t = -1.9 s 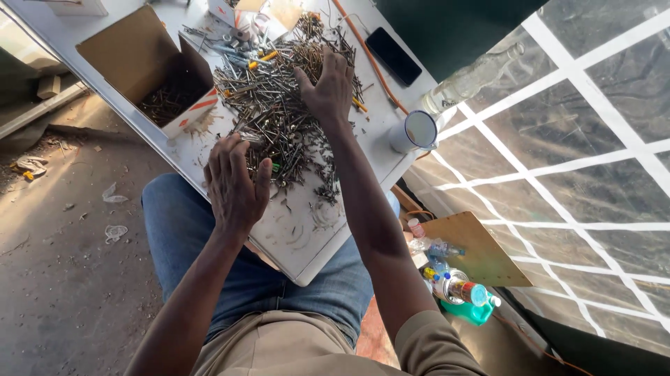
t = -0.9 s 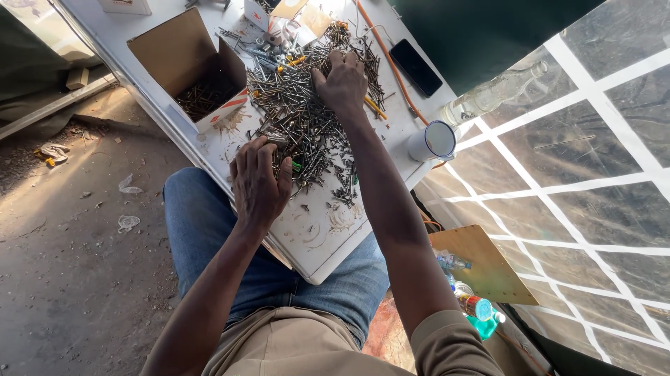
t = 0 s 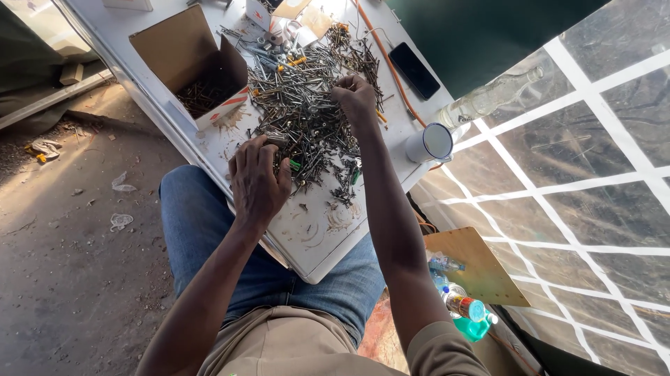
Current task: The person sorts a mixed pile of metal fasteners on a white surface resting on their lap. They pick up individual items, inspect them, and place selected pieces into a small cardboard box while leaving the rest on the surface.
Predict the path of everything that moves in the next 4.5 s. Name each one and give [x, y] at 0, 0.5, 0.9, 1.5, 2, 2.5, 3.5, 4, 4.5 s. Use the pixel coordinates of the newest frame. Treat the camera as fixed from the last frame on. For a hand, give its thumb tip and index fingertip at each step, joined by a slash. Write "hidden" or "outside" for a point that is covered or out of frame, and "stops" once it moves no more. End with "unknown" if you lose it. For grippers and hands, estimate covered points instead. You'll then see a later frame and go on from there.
right hand: [331, 95]/[332, 86] [308, 145]/[307, 131] [334, 148]/[327, 139] [300, 170]/[302, 166] [314, 181]/[316, 173] [321, 176]/[323, 184] [327, 177]/[336, 183] [325, 183]/[329, 184] [311, 177]/[320, 178]

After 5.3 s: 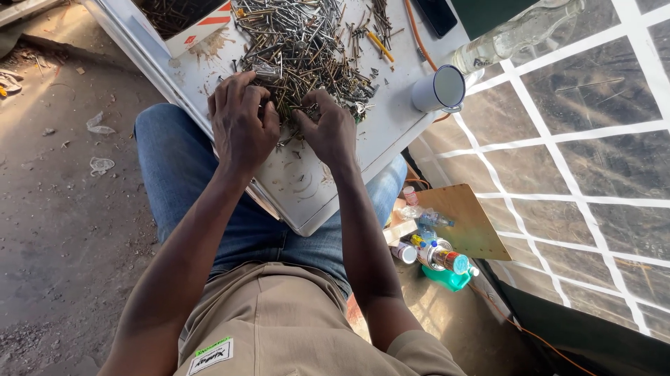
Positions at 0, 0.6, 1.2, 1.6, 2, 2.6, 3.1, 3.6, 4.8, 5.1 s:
first bunch of brownish nails: [307, 112] [342, 125] [321, 91] [344, 101] [312, 84] [328, 99] [329, 94] [317, 99] [331, 81] [323, 87]
right hand: [295, 113]/[305, 106] [339, 108]/[339, 122] [308, 85]/[314, 92] [349, 83]/[342, 85] [295, 84]/[299, 84] [307, 96]/[315, 97] [313, 90]/[316, 92] [303, 101]/[307, 99] [318, 75]/[319, 80] [308, 86]/[307, 85]

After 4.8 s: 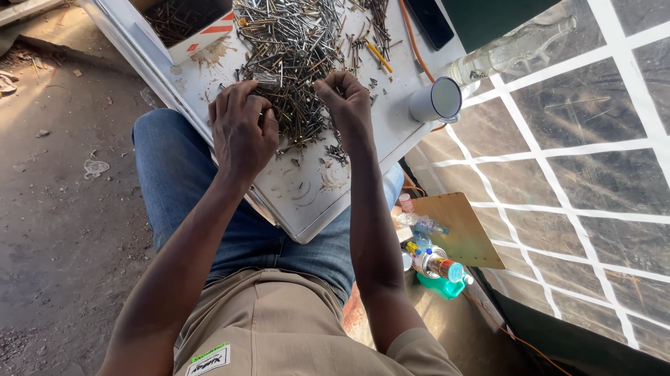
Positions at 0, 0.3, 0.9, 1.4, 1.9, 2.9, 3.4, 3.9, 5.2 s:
first bunch of brownish nails: [332, 91] [324, 96] [330, 63] [361, 86] [348, 89] [338, 81] [342, 81] [348, 77] [354, 103]
right hand: [319, 85]/[320, 90] [308, 95]/[308, 94] [315, 56]/[324, 71] [353, 67]/[361, 74] [336, 86]/[338, 86] [326, 84]/[328, 85] [327, 82]/[333, 84] [332, 71]/[332, 77] [345, 88]/[341, 89]

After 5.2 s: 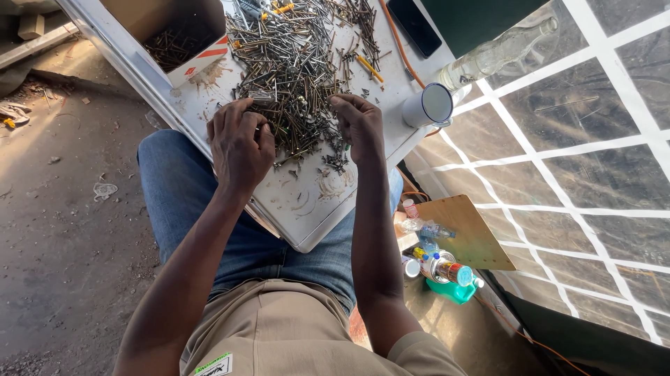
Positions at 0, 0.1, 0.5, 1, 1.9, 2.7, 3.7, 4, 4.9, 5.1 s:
second bunch of brownish nails: hidden hidden hidden hidden hidden hidden [325, 112] [323, 113] [319, 107] [336, 128]
right hand: [334, 100]/[330, 100] [352, 99]/[347, 102] [318, 99]/[324, 111] [357, 91]/[347, 96] [359, 86]/[342, 88] [188, 33]/[179, 5] [326, 103]/[319, 100] [324, 102]/[318, 97] [311, 97]/[307, 104] [338, 118]/[329, 119]

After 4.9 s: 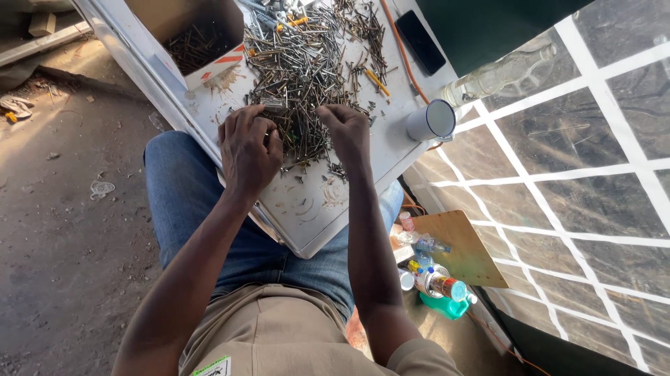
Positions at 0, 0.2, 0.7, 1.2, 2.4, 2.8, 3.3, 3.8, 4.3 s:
second bunch of brownish nails: [328, 115] [343, 135] [321, 141] [316, 144] [354, 163] [298, 137] [319, 135] [313, 137] [304, 141]
right hand: [321, 105]/[317, 112] [346, 126]/[338, 127] [310, 141]/[311, 141] [305, 144]/[308, 144] [360, 155]/[350, 158] [280, 138]/[298, 131] [312, 127]/[308, 129] [300, 138]/[307, 140] [292, 143]/[298, 141]

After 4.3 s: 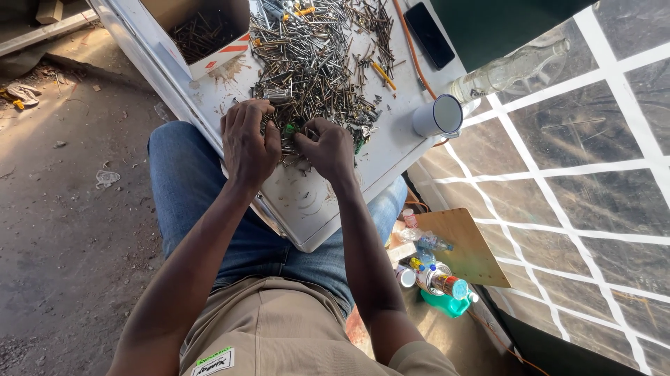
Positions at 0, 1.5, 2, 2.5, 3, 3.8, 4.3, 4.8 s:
second bunch of brownish nails: [308, 134] [270, 91] [201, 18] hidden hidden hidden hidden hidden
left hand: [267, 124]/[273, 113] [268, 126]/[271, 122] [259, 126]/[263, 123] [257, 123]/[264, 122] [246, 123]/[260, 109] stops
right hand: [296, 136]/[302, 134] [266, 73]/[260, 74] [197, 36]/[201, 17] [187, 22]/outside [287, 164]/[286, 154] [299, 116]/[306, 118] [338, 125]/[337, 129] [285, 116]/[285, 105]

